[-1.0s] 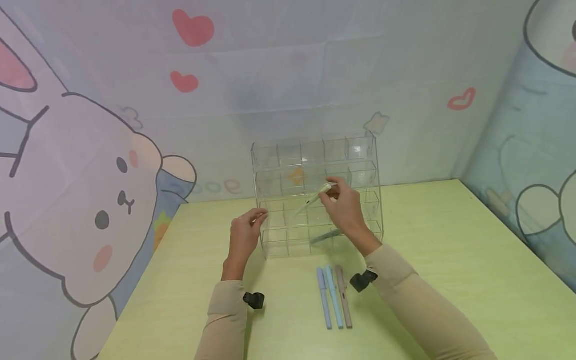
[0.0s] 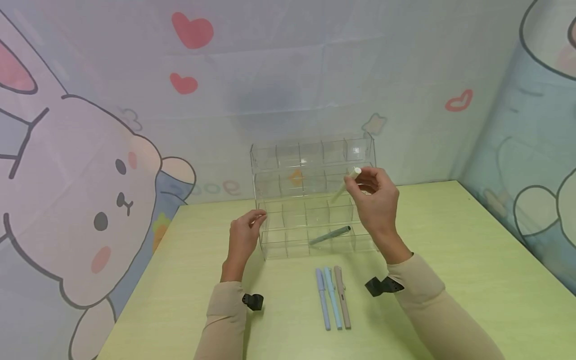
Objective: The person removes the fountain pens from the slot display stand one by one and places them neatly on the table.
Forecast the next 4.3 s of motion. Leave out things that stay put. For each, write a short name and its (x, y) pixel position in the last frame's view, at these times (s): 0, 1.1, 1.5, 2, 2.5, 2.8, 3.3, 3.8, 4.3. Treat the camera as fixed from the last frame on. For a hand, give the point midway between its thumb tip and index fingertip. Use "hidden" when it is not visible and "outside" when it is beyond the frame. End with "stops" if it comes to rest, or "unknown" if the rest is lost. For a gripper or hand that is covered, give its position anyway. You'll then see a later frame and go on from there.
pale green fountain pen: (347, 185) (356, 190) (357, 192) (364, 212) (366, 221) (364, 229) (364, 240) (366, 249) (365, 256)
right hand: (344, 176) (352, 190) (353, 191) (356, 189) (356, 194) (356, 201) (354, 212) (355, 219) (351, 230)

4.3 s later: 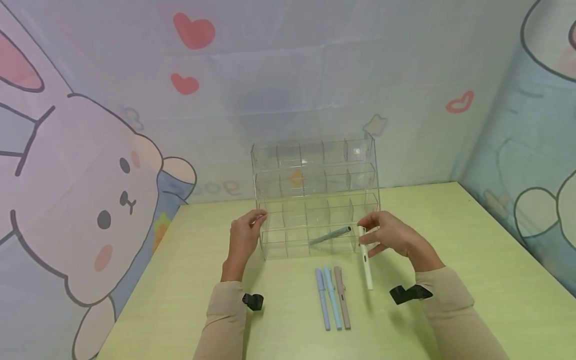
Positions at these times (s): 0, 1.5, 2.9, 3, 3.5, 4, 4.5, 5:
pale green fountain pen: (365, 257) (358, 293) (361, 297) (360, 297) (356, 298) stops
right hand: (352, 230) (343, 264) (340, 266) (341, 267) (340, 268) (341, 266) (347, 249) (351, 231)

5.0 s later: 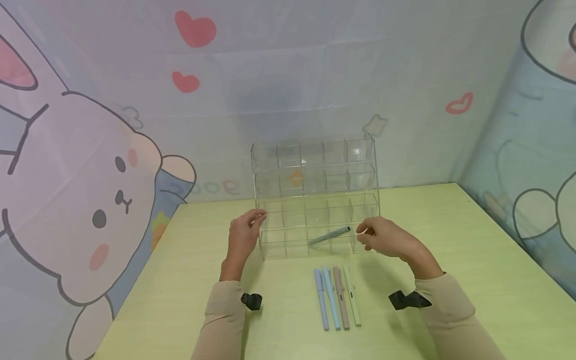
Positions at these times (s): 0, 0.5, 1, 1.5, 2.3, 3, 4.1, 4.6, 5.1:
dark gray-green fountain pen: (329, 235) (329, 235) (329, 235) (329, 235) (330, 236) (331, 232) (345, 209) (357, 207) (362, 206)
right hand: (350, 231) (348, 226) (344, 228) (340, 221) (332, 221) (335, 218) (349, 196) (357, 189) (360, 188)

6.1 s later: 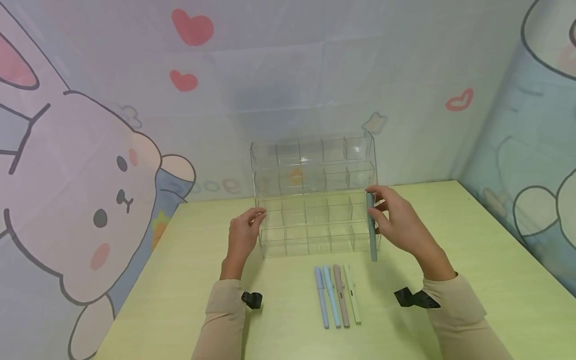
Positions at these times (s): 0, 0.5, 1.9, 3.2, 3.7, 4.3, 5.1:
dark gray-green fountain pen: (372, 227) (374, 253) (364, 286) (365, 293) stops
right hand: (360, 199) (358, 221) (352, 258) (347, 266) stops

